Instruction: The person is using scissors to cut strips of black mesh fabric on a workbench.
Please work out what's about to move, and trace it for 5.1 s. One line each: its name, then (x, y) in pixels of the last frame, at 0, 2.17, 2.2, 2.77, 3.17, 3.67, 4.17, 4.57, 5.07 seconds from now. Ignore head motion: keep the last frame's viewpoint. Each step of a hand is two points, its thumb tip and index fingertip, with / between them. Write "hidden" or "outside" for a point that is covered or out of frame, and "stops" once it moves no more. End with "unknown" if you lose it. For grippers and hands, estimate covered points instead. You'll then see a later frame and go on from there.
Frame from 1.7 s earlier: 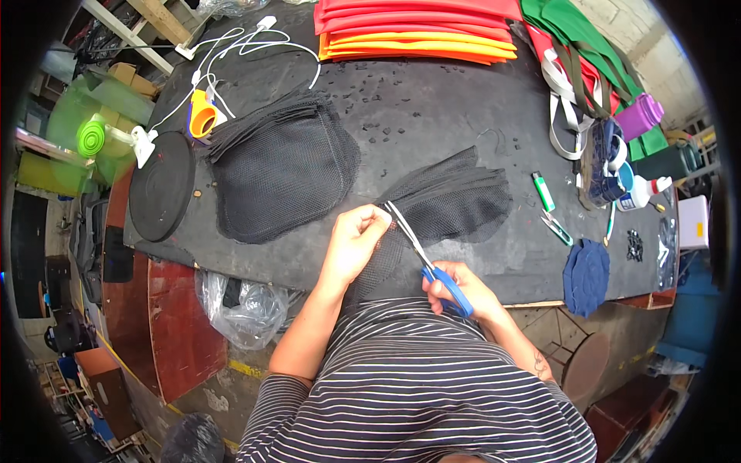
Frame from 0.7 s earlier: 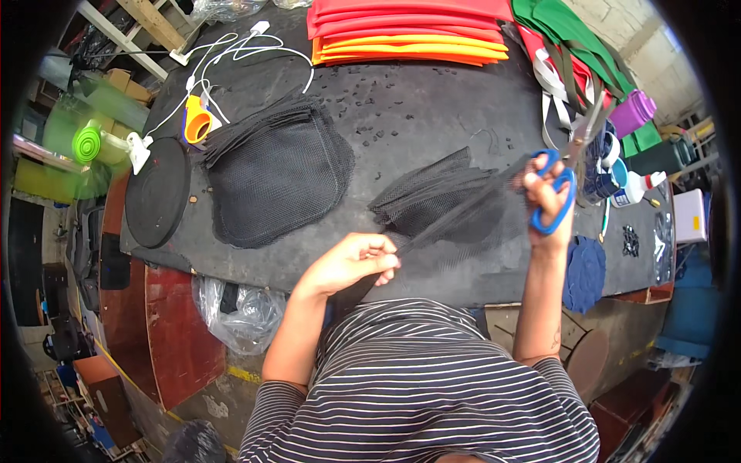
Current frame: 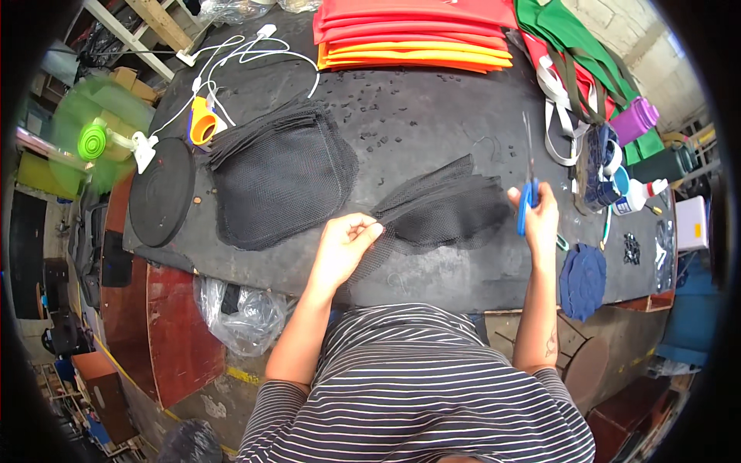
blue-handled scissors: (530, 183) (445, 227) (448, 221) (565, 172) (473, 240) (432, 270) stops
black mesh piece: (368, 264) (411, 280) (413, 279) (471, 234) (445, 219) stops
black mesh piece: hidden hidden hidden (364, 277) (350, 273) (380, 268) (382, 270) stops
left hand: (382, 229)/(383, 232) (413, 238)/(408, 229) (419, 239)/(413, 229) (377, 247)/(377, 252) (374, 229)/(375, 232) (379, 226)/(388, 236) (381, 229)/(392, 239) (376, 225)/(386, 233) (383, 231)/(392, 234)
right hand: (511, 193)/(526, 195) (421, 257)/(429, 248) (421, 251)/(431, 238) (535, 180)/(540, 176) (467, 262)/(465, 261) (437, 287)/(431, 300) (427, 285)/(429, 293) (423, 292)/(426, 293) (419, 289)/(426, 295)

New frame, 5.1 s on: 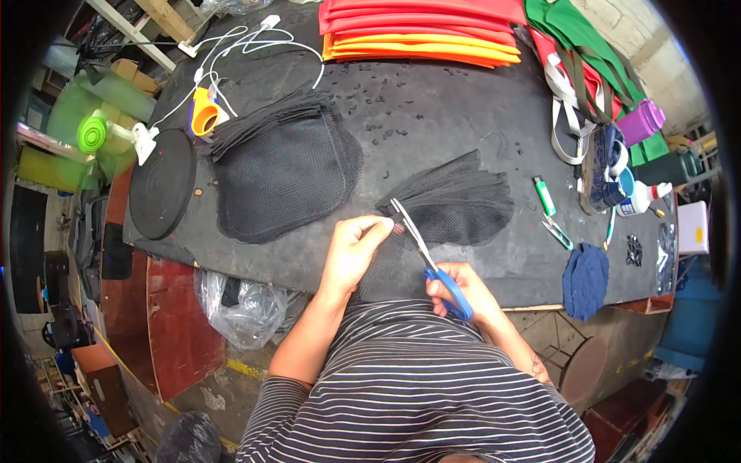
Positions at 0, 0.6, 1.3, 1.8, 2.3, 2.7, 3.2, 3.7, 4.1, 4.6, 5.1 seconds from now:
blue-handled scissors: (432, 265) (525, 188) (483, 234) (437, 264) (434, 262) (429, 266) (436, 262) (575, 175) (520, 200) (441, 278) (431, 271)
black mesh piece: (393, 266) (455, 245) (456, 214) (456, 214) (456, 214) (456, 214) (456, 214) hidden hidden hidden hidden
black mesh piece: hidden hidden (371, 258) (384, 260) (387, 261) (385, 261) (392, 263) (473, 230) (454, 214) stops
left hand: (389, 226)/(398, 229) (422, 260)/(418, 252) (388, 223)/(389, 227) (381, 217)/(390, 216) (385, 218)/(394, 217) (380, 215)/(387, 214) (386, 219)/(392, 216) (406, 257)/(407, 250) (386, 224)/(385, 229) (387, 218)/(390, 225) (390, 223)/(391, 230)
right hand: (424, 285)/(431, 291) (486, 211)/(495, 196) (477, 254)/(476, 255) (434, 284)/(439, 292) (426, 281)/(435, 288) (423, 287)/(425, 287) (423, 280)/(431, 283) (537, 188)/(542, 173) (503, 200)/(509, 202) (439, 298)/(438, 301) (421, 289)/(429, 295)

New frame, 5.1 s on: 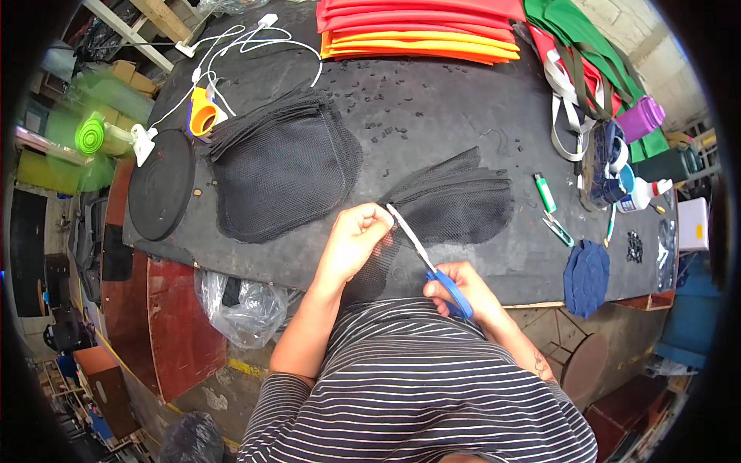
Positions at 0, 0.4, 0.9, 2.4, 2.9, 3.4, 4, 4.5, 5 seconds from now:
blue-handled scissors: (432, 269) (463, 217) (564, 165) (431, 263) (429, 264) (430, 265) (510, 198) (545, 185) (457, 232)
black mesh piece: (376, 266) (420, 267) (472, 206) (455, 212) (455, 212) (455, 212) hidden hidden hidden
black mesh piece: hidden hidden (350, 272) (383, 264) (385, 264) (389, 265) (448, 246) (461, 208) (461, 208)
black mesh piece: hidden hidden hidden hidden hidden hidden hidden (356, 275) (390, 246)
left hand: (390, 221)/(392, 227) (425, 235)/(416, 223) (386, 226)/(393, 235) (385, 215)/(394, 220) (381, 216)/(388, 222) (385, 218)/(392, 224) (417, 237)/(420, 245) (393, 233)/(389, 231) (395, 230)/(391, 233)
right hand: (422, 287)/(430, 293) (434, 242)/(444, 231) (539, 174)/(541, 168) (427, 280)/(428, 288) (421, 285)/(426, 288) (419, 286)/(427, 288) (476, 216)/(483, 200) (529, 183)/(537, 184) (454, 246)/(447, 250)

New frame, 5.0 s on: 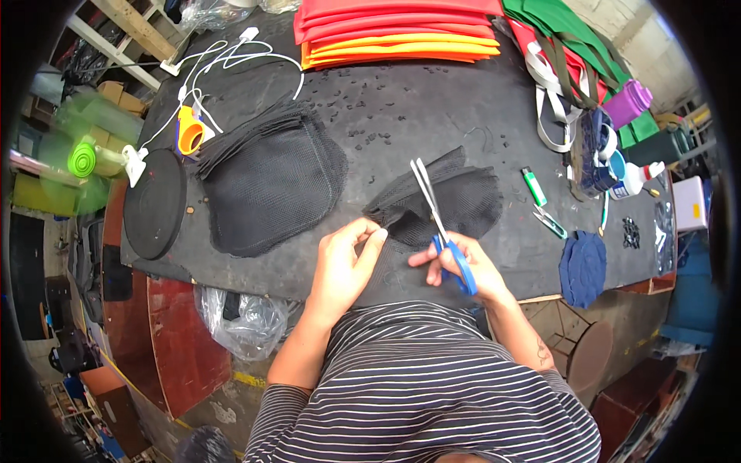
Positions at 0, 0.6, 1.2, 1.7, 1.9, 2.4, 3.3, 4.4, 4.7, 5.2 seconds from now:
blue-handled scissors: (443, 235) (457, 178) (519, 168) (438, 284) (431, 275) (423, 270) (421, 271) (521, 190) (440, 274) (425, 265)
black mesh piece: (376, 255) (410, 225) (445, 217) (445, 217) (445, 217) (445, 217) (445, 217) hidden hidden hidden
black mesh piece: hidden hidden (371, 265) (369, 269) (375, 268) (378, 267) (377, 269) (447, 212) stops
left hand: (381, 238)/(377, 241) (373, 225)/(392, 231) (380, 229)/(381, 237) (381, 229)/(383, 235) (382, 230)/(385, 235) (380, 232)/(385, 236) (377, 228)/(380, 236) (377, 229)/(377, 234) (375, 222)/(379, 227) (375, 222)/(384, 228)
right hand: (441, 249)/(435, 254) (437, 211)/(446, 184) (497, 177)/(501, 181) (435, 302)/(436, 306) (427, 292)/(428, 300) (419, 288)/(426, 295) (413, 293)/(420, 294) (500, 182)/(508, 187) (441, 295)/(438, 296) (421, 286)/(426, 290)

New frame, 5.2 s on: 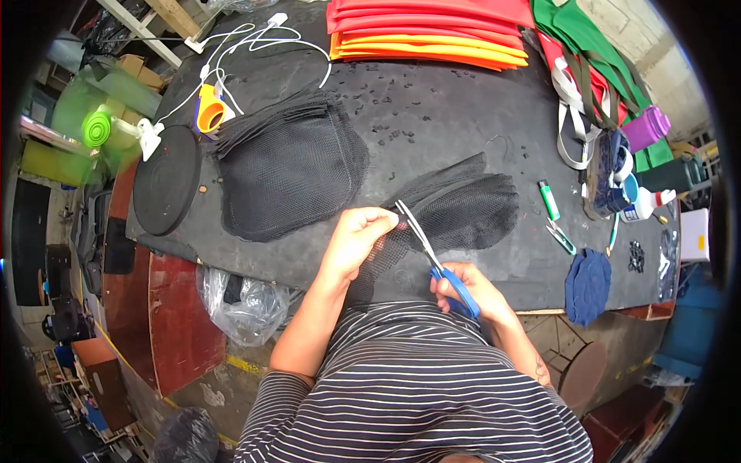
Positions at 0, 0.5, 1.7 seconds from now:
blue-handled scissors: (439, 266) (439, 264) (466, 221)
black mesh piece: (380, 260) (382, 258) (430, 274)
left hand: (394, 218)/(402, 225) (391, 218)/(402, 222) (432, 237)/(425, 229)
right hand: (433, 287)/(436, 291) (432, 286)/(436, 288) (440, 252)/(447, 240)

